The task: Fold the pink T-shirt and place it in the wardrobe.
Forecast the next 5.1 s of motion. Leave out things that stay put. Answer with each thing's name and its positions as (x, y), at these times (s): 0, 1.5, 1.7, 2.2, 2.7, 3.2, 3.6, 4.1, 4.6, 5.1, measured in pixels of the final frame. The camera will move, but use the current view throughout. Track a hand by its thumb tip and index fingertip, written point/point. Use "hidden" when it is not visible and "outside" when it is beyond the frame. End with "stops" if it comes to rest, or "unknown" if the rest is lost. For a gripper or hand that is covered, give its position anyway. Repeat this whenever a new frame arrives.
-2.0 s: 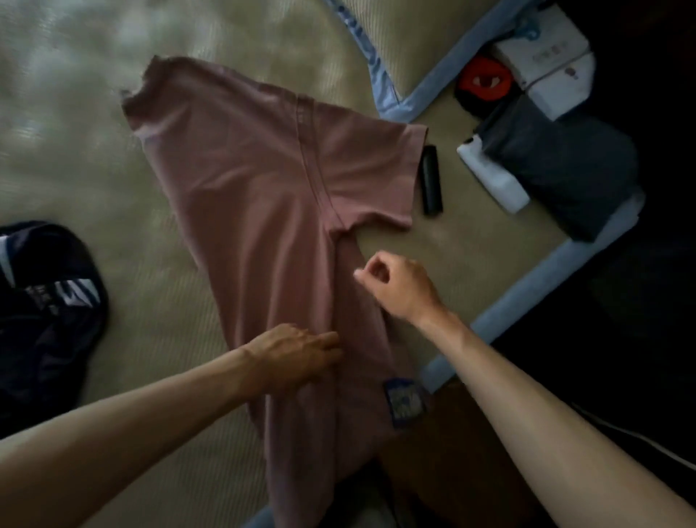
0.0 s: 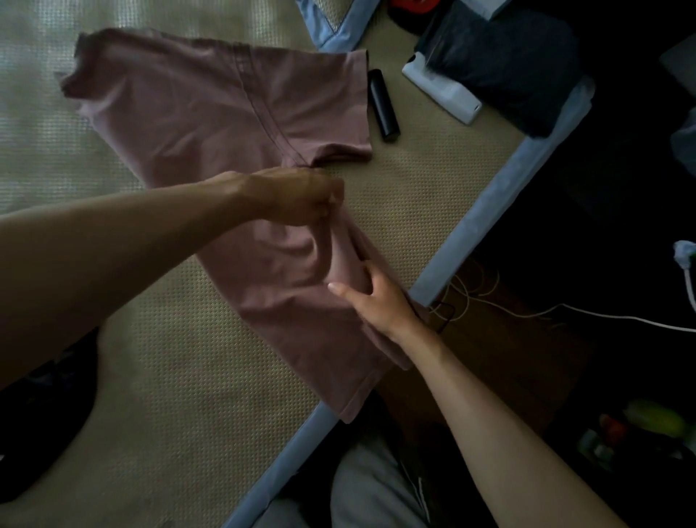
pink T-shirt: (266, 218) (270, 196) (260, 183) (216, 157) (226, 184) (89, 68) (230, 212) (230, 218) (273, 265) (261, 262)
left hand: (324, 209)/(332, 204) (266, 160)/(256, 116) (270, 132)/(246, 88) (242, 107)/(227, 79) (130, 114)/(122, 126) outside (183, 304)/(220, 275) (188, 174)/(172, 157) (262, 372)/(262, 337) (228, 275)/(180, 258)
right hand: (329, 284)/(351, 259) (342, 143)/(333, 158) (319, 94)/(315, 109) (266, 64)/(265, 58) (226, 91)/(244, 96) outside (341, 212)/(307, 202) (233, 159)/(239, 131) (348, 286)/(320, 258) (278, 237)/(288, 192)

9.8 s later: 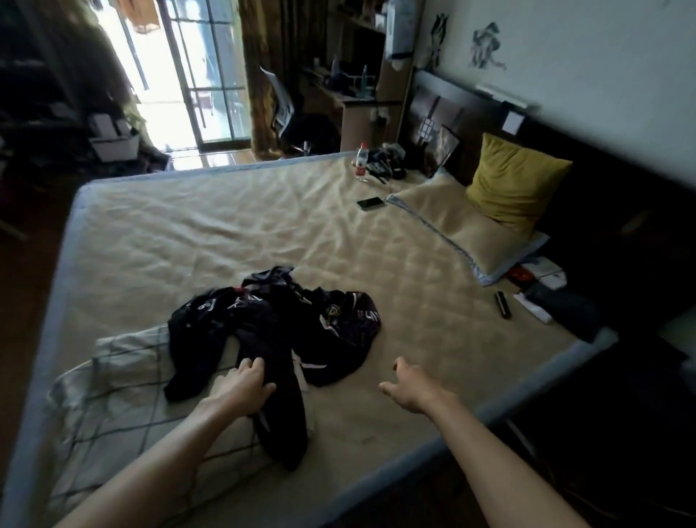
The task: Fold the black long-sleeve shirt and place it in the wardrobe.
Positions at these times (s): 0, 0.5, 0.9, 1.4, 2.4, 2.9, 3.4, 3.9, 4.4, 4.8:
black Astralis jersey: (248, 337) (248, 337) (248, 337) (249, 345) (382, 239) (432, 218) (469, 239) (443, 326) (408, 340) (395, 338)
left hand: (274, 382)/(259, 372) (268, 384)/(235, 394) (223, 367)/(196, 381) (206, 308)/(196, 310) (371, 94)/(393, 94) (394, 112)/(424, 110) unknown
right hand: (380, 383)/(398, 368) (355, 352)/(364, 345) (355, 360)/(363, 355) (383, 355)/(392, 351) (433, 188)/(423, 183) (517, 142)/(516, 141) (667, 159)/(616, 152) (489, 235)/(483, 238) (428, 276)/(419, 274) (401, 257)/(405, 267)

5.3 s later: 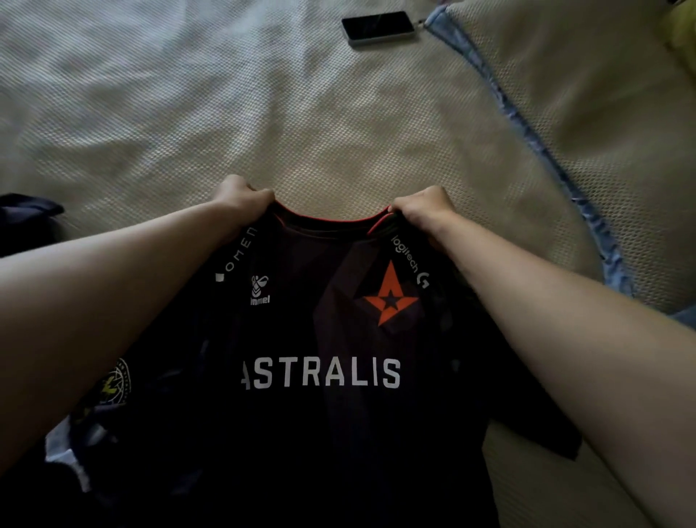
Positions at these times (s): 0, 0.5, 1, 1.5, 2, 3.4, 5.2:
black Astralis jersey: (332, 414) (340, 380) (344, 374) (330, 424) (331, 464) (332, 489) (321, 473)
left hand: (269, 194)/(266, 208) (257, 163)/(248, 161) (343, 264)/(337, 226) (279, 418)/(290, 369) outside (68, 365)/(61, 375) (212, 385)/(203, 339)
right hand: (385, 207)/(393, 215) (383, 159)/(396, 191) (403, 169)/(408, 200) (398, 396)/(419, 384) outside (216, 413)/(219, 403) (588, 355)/(594, 353)

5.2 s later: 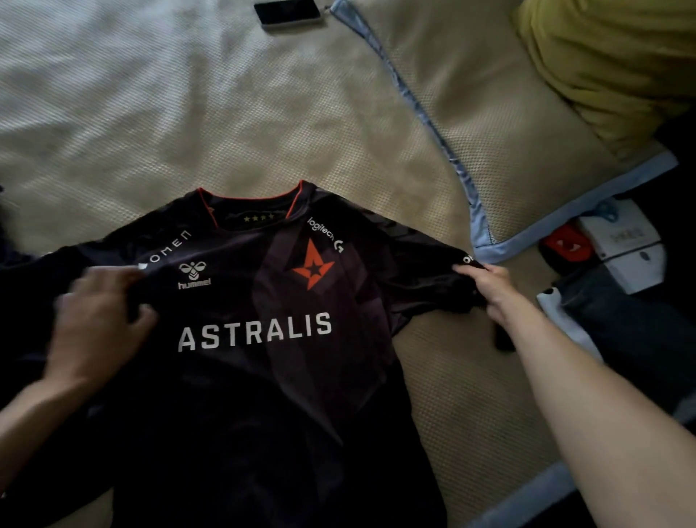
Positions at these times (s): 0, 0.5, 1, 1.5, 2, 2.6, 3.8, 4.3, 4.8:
black Astralis jersey: (261, 381) (265, 376) (262, 375) (274, 373) (258, 378) (247, 375) (277, 379) (276, 382) (271, 391)
left hand: (159, 313)/(148, 280) (397, 335)/(405, 297) (387, 355)/(401, 317) outside outside (294, 243)/(297, 248) (219, 335)/(213, 322) (228, 337)/(231, 298) (241, 371)/(238, 365)
right hand: (447, 271)/(455, 271) (460, 300)/(479, 282) (466, 303)/(483, 285) (324, 308)/(324, 286) (164, 369)/(159, 353) (240, 303)/(253, 275) (286, 272)/(293, 295) (291, 254)/(290, 263) (300, 275)/(301, 288)

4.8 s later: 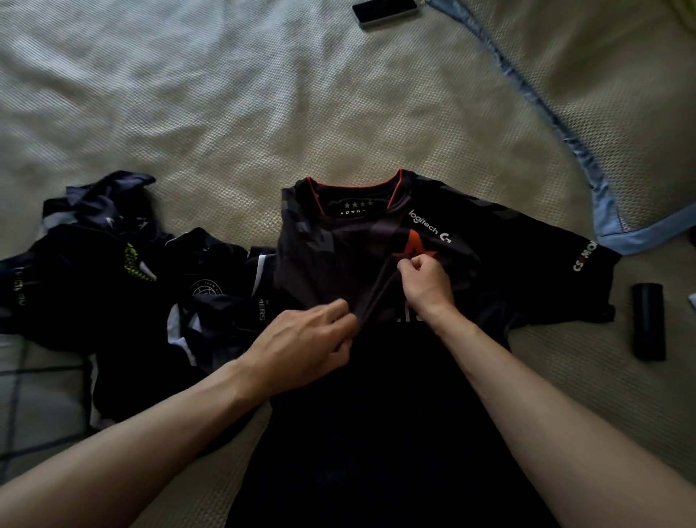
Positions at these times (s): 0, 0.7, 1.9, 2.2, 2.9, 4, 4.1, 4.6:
black Astralis jersey: (375, 370) (380, 356) (438, 329) (430, 336) (438, 374) (454, 380) (452, 375) (453, 381)
left hand: (350, 344)/(346, 339) (318, 243)/(337, 216) (422, 187)/(416, 153) (450, 263)/(442, 259) (366, 524)/(363, 489) outside outside outside
right hand: (402, 258)/(401, 272) (451, 255)/(448, 255) (598, 253)/(638, 260) (590, 291)/(628, 276) (507, 510)/(516, 476) outside outside outside

